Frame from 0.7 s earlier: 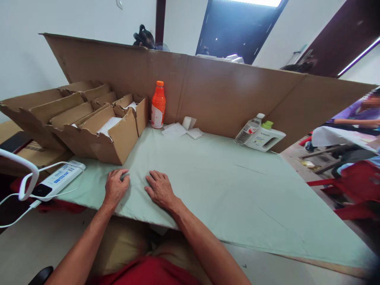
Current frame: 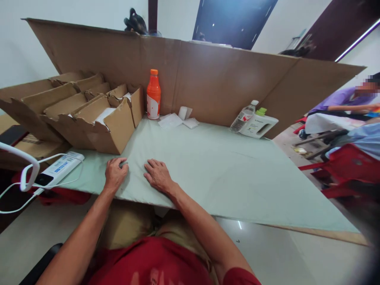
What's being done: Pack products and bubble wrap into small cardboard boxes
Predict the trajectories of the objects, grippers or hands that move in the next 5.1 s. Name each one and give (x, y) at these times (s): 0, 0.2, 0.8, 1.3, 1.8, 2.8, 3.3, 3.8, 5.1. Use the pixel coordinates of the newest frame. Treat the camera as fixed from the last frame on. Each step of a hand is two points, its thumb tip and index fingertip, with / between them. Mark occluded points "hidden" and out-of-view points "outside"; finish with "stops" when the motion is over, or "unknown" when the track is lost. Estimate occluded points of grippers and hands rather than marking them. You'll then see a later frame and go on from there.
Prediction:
left hand: (125, 164)/(127, 161) (124, 164)/(126, 161) (123, 167)/(124, 164) (124, 166)/(123, 164) (120, 169)/(123, 166) (126, 164)/(123, 162) (149, 154)/(147, 149) (134, 149)/(135, 141) (88, 94)/(94, 95)
right hand: (144, 175)/(145, 167) (146, 184)/(146, 175) (204, 197)/(202, 190) (204, 198)/(202, 190) (205, 198)/(202, 190) (207, 199)/(204, 190) (183, 186)/(183, 182) (140, 148)/(136, 146) (141, 91)/(139, 88)

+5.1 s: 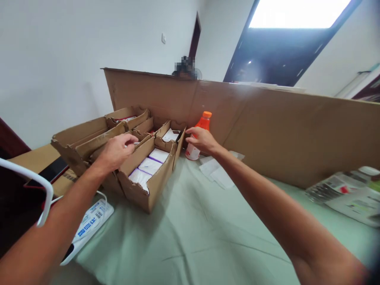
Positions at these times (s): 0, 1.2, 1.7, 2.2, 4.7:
small bubble wrap piece: hidden (207, 139) (220, 171) hidden hidden
large bubble wrap sheet: hidden hidden hidden (138, 136) (220, 172)
left hand: (134, 146)/(138, 143) (109, 175)/(101, 177) (120, 176)/(112, 177) (128, 132)/(128, 135) (165, 128)/(162, 127)
right hand: (188, 139)/(185, 134) (219, 136)/(216, 136) (233, 190)/(228, 189) (205, 176)/(209, 156) (216, 205)/(214, 197)

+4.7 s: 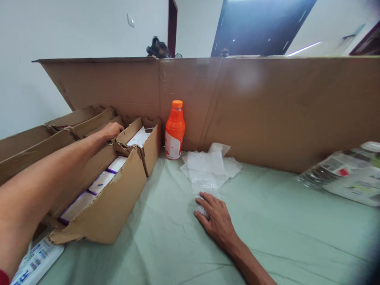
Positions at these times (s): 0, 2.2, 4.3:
right hand: (197, 211)/(195, 201) (204, 190)/(204, 182) (202, 168)/(207, 161)

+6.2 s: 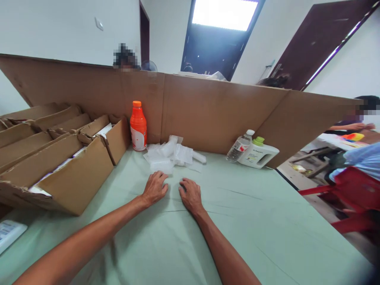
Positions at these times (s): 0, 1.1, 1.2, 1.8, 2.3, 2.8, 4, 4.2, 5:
cardboard box with three white and purple packs: (62, 174) (62, 174) (62, 174) (62, 174) (62, 174) (62, 174) (62, 174) (62, 174) (79, 188)
folded bubble wrap pouch: (161, 166) (179, 174) (176, 171) (163, 167) stops
left hand: (164, 184)/(168, 177) (179, 180)/(178, 171) (176, 184)/(175, 175) (150, 193)/(155, 190) (149, 193)/(154, 189) (149, 194)/(154, 190) (130, 184)/(134, 175) (79, 164)/(75, 149) (72, 197)/(81, 185)
right hand: (181, 187)/(178, 183) (181, 188)/(178, 184) (181, 188)/(178, 184) (182, 185)/(179, 180) (167, 176)/(166, 170) (173, 179)/(173, 173) (174, 180)/(172, 178) stops

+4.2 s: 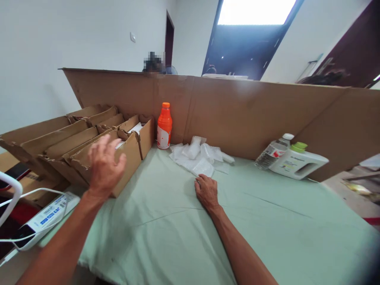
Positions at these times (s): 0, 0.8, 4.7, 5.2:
cardboard box with three white and purple packs: (110, 162) (121, 175) (207, 207) (199, 205)
left hand: (124, 154)/(122, 142) (122, 179)/(125, 172) (176, 214)/(171, 192) (171, 212)/(169, 196)

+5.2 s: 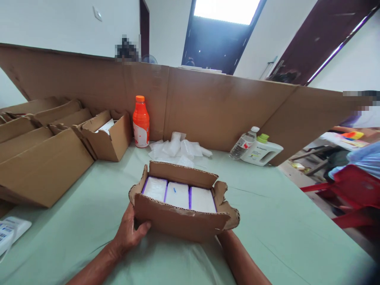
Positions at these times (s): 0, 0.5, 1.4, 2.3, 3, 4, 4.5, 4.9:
cardboard box with three white and purple packs: (180, 203) (183, 205) (182, 205) (184, 203) (180, 203) (174, 195) (174, 186) (173, 189)
large bubble wrap sheet: (191, 149) (191, 149) (191, 149) (194, 147) hidden (217, 227) (217, 220) (215, 246)
left hand: (149, 219)/(148, 199) (152, 222)/(147, 203) (152, 220)/(147, 208) (154, 219)/(148, 194) (152, 216)/(147, 201) (152, 210)/(145, 201) (153, 202)/(147, 196) (140, 203)/(135, 192)

